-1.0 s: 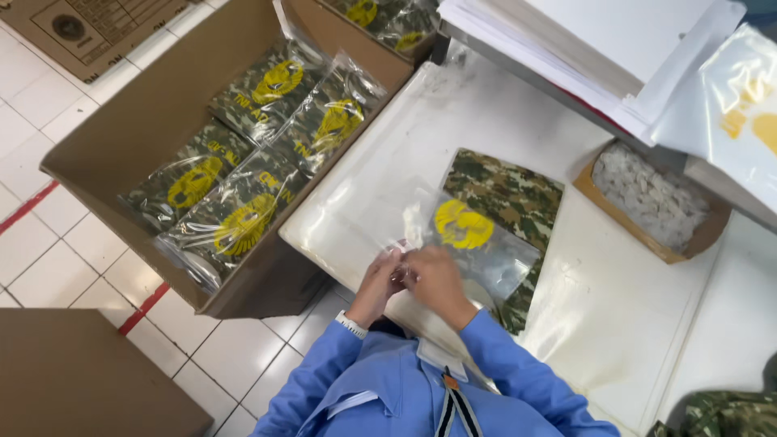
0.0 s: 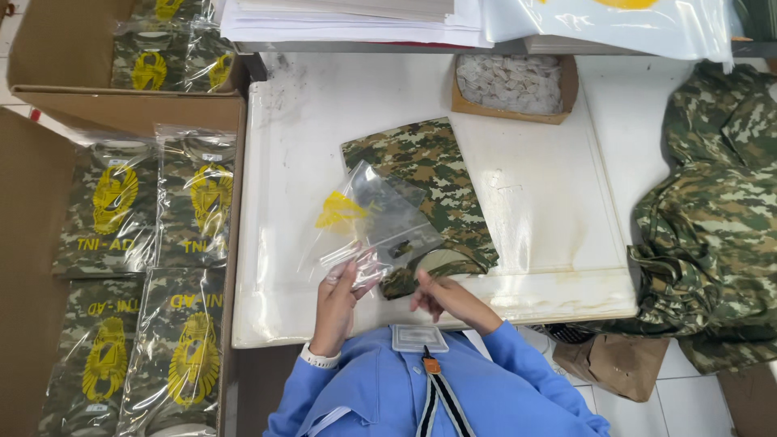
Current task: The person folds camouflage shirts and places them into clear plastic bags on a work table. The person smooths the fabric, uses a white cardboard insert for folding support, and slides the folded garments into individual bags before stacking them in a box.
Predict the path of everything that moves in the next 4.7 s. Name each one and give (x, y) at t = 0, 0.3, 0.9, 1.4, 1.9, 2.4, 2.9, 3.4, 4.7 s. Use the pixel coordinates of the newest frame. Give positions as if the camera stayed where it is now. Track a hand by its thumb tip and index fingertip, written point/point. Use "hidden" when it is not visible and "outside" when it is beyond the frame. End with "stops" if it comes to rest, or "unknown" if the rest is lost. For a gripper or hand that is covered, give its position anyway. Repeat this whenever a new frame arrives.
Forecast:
clear plastic bag with yellow emblem: (368, 225) (383, 212) (389, 199) (377, 206) (354, 199) (352, 177) (367, 83) (393, 97) (394, 97)
left hand: (353, 259)/(363, 249) (358, 242)/(365, 231) (414, 269)/(399, 241) (411, 262)/(420, 261) (394, 241)/(396, 240) (316, 237)/(302, 220) (322, 132)/(302, 94) (349, 134)/(335, 103) (349, 158)/(341, 146)
right hand: (416, 268)/(415, 305) (436, 181)/(435, 175) (414, 243)/(418, 247) (418, 252)/(423, 253) (418, 246)/(441, 209) (434, 227)/(440, 230) (426, 109)/(431, 108) (447, 116)/(451, 118) (458, 157)/(456, 153)

